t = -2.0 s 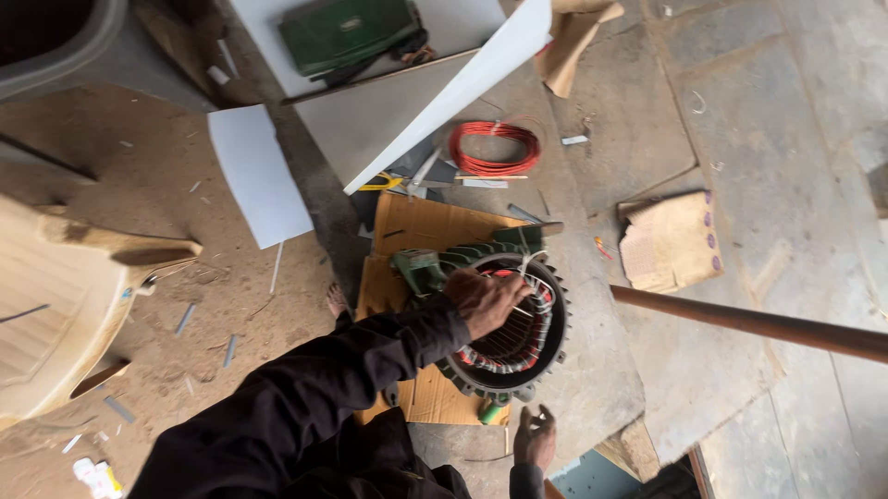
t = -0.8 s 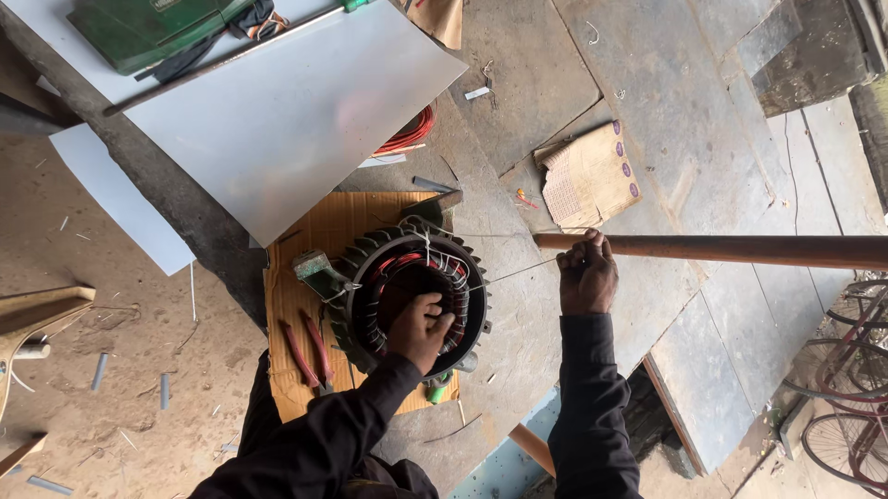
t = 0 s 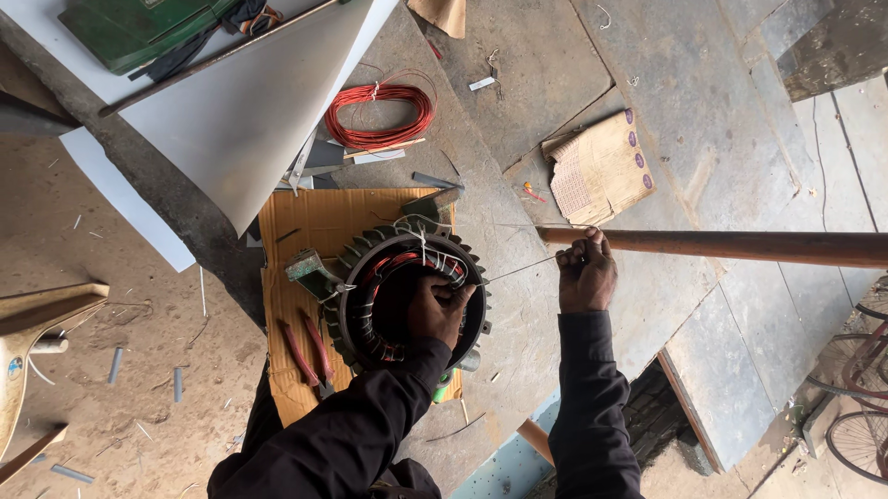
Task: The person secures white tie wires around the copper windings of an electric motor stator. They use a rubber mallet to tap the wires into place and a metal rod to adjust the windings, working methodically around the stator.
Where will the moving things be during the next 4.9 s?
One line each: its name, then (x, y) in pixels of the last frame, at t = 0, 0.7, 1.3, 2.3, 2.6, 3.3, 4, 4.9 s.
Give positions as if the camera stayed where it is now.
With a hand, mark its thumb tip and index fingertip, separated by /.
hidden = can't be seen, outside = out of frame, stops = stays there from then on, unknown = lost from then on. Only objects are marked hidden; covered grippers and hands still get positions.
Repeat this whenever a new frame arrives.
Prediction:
white tie string: (522, 269) (448, 280) (463, 278) hidden hidden (465, 271) (470, 277) (469, 284)
left hand: (474, 290)/(446, 286) (477, 300)/(436, 278) (480, 290)/(443, 282) (482, 297)/(441, 280) (477, 298)/(436, 272) (487, 279)/(448, 271) stops
right hand: (598, 235)/(590, 236) (460, 292)/(453, 287) (494, 292)/(503, 258) (485, 316)/(492, 295) (473, 288)/(461, 275) (479, 257)/(478, 256) (482, 275)/(474, 274) (476, 284)/(487, 302)

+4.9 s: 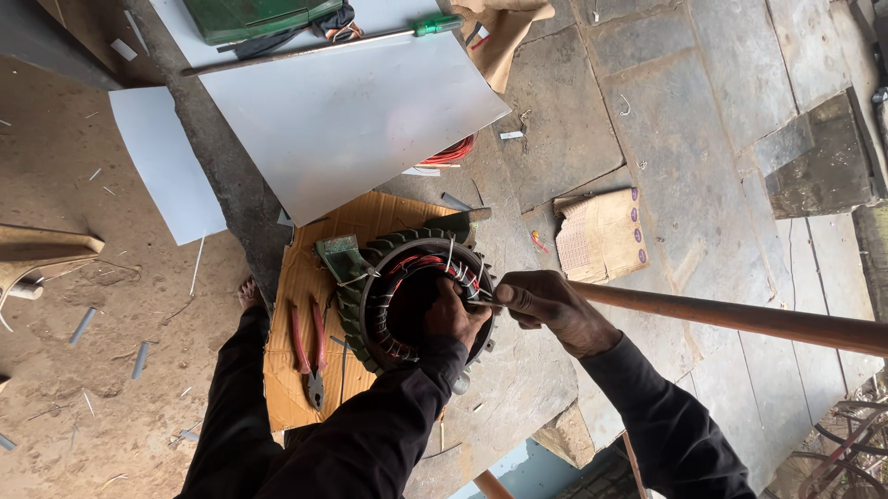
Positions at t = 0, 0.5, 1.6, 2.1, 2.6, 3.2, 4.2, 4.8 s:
white tie string: (483, 301) (425, 305) hidden hidden (419, 280) (464, 287) (479, 275) (459, 273)
electric motor stator: (413, 305) (413, 305) (413, 305) (413, 305) (413, 305) (450, 331) (442, 325) (459, 302)
left hand: (493, 308)/(457, 286) (369, 317)/(380, 337) unknown
right hand: (499, 294)/(502, 317) (485, 293)/(482, 295) (389, 217)/(386, 199) (389, 192)/(388, 181) (532, 270)/(526, 256) (531, 321)/(514, 305) (541, 337)/(523, 317) (533, 216)/(512, 222)

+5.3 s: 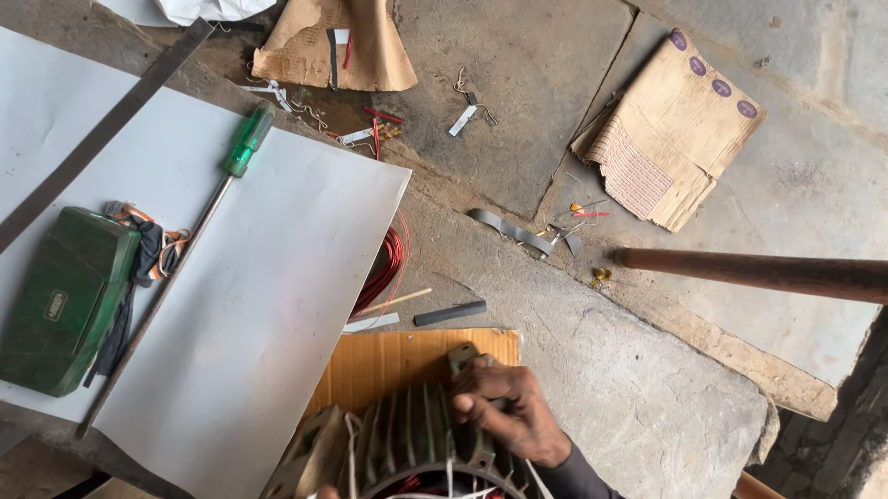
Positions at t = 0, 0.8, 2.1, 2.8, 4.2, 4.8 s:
white tie string: (410, 483) (418, 489) outside (416, 449) (421, 463) (425, 467)
electric motor stator: (430, 457) (438, 497) stops
left hand: (376, 445)/(376, 441) (395, 436)/(401, 427) outside/(444, 484) (413, 470)/(415, 460) (416, 488)/(413, 480) (423, 487)/(412, 488)
right hand: (461, 399)/(467, 414) (597, 443)/(585, 406) outside outside/(545, 476) outside outside

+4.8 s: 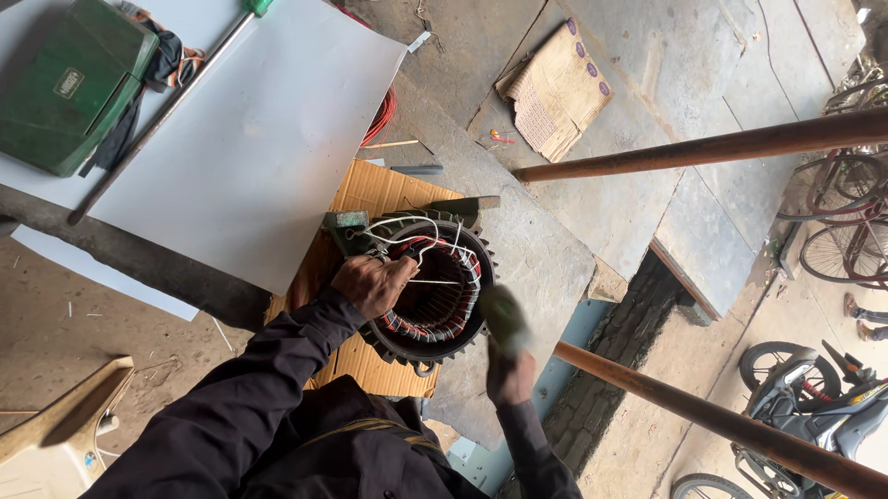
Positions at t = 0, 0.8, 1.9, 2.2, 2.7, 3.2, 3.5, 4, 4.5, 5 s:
green-handled rubber mallet: (505, 326) (511, 303) (445, 301) (444, 299) (441, 310) (451, 299) (474, 315) (518, 316) (478, 339) (448, 354)
white tie string: (413, 249) (408, 245) (428, 247) (427, 245) (427, 245) (426, 244) (426, 244) (426, 244) (445, 254) (418, 251)
left hand: (410, 267)/(401, 267) (405, 268)/(401, 264) (421, 232)/(410, 233) (421, 233)/(411, 234) (423, 233)/(411, 233) (418, 228)/(411, 234) (417, 223)/(411, 228) (413, 220)/(407, 230) (442, 222)/(427, 223) (546, 243)/(535, 247)
right hand: (505, 335)/(511, 323) (497, 331)/(497, 324) (453, 332)/(462, 323) (457, 339)/(467, 324) (452, 338)/(468, 332) (466, 334)/(480, 322) (487, 330)/(497, 318) (491, 333)/(493, 324) (464, 348)/(474, 352) (488, 300)/(488, 282)

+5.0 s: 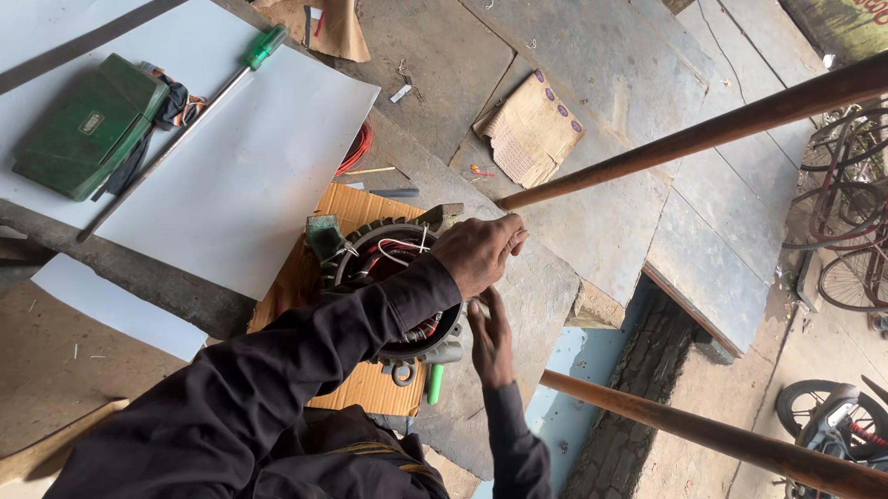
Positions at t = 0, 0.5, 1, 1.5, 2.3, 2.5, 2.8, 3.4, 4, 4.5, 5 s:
white tie string: (402, 249) (533, 251) (567, 274) (584, 248) (546, 264) (538, 267) (534, 264) (533, 261) (531, 259) stops
left hand: (516, 235)/(507, 241) (455, 214)/(456, 209) (458, 293)/(460, 286) (487, 273)/(489, 277) (615, 251)/(613, 236) (492, 244)/(488, 242) (445, 283)/(440, 280) (454, 291)/(443, 292) (457, 296)/(446, 290) (442, 294)/(439, 282) (445, 278)/(442, 281)
right hand: (476, 309)/(477, 293) (655, 204)/(655, 204) (755, 196)/(735, 197) (740, 184)/(744, 173) (576, 267)/(569, 263) (595, 249)/(589, 241) (586, 243)/(581, 235) (590, 239)/(583, 230) (590, 235)/(582, 228) (586, 237)/(579, 229) (581, 244)/(579, 229)

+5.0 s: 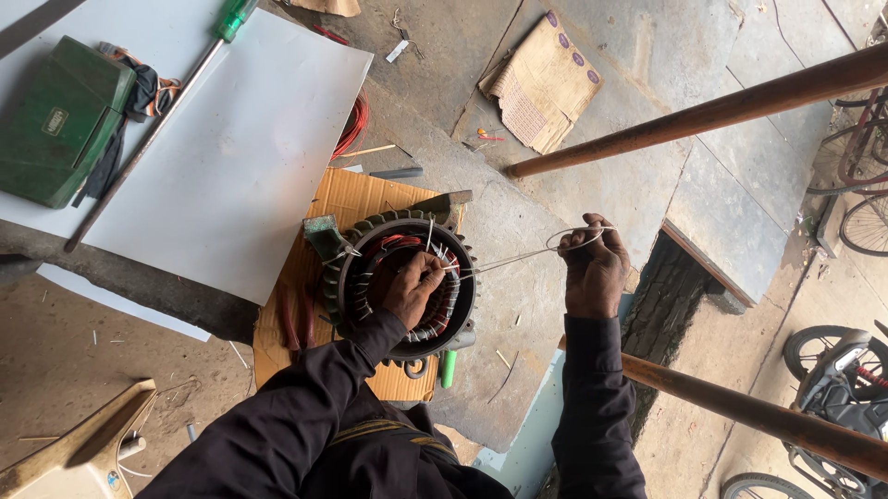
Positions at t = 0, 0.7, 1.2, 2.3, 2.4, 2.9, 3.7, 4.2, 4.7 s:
white tie string: (527, 255) (509, 258) (513, 265) (515, 251) (517, 251) (527, 250) (533, 246) (506, 272) (502, 268)
left hand: (441, 272)/(439, 274) (425, 259)/(422, 252) (403, 268)/(400, 247) (459, 284)/(441, 287) (459, 284)/(440, 286) (448, 281)/(440, 285) (466, 282)/(441, 286) (471, 282)/(434, 280) (478, 286)/(454, 280)
right hand: (589, 235)/(588, 219) (604, 237)/(591, 227) (608, 237)/(594, 231) (607, 206)/(597, 200) (610, 203)/(599, 197) (617, 212)/(608, 204) (621, 214)/(615, 202) (623, 257)/(646, 224) (439, 274)/(441, 275)

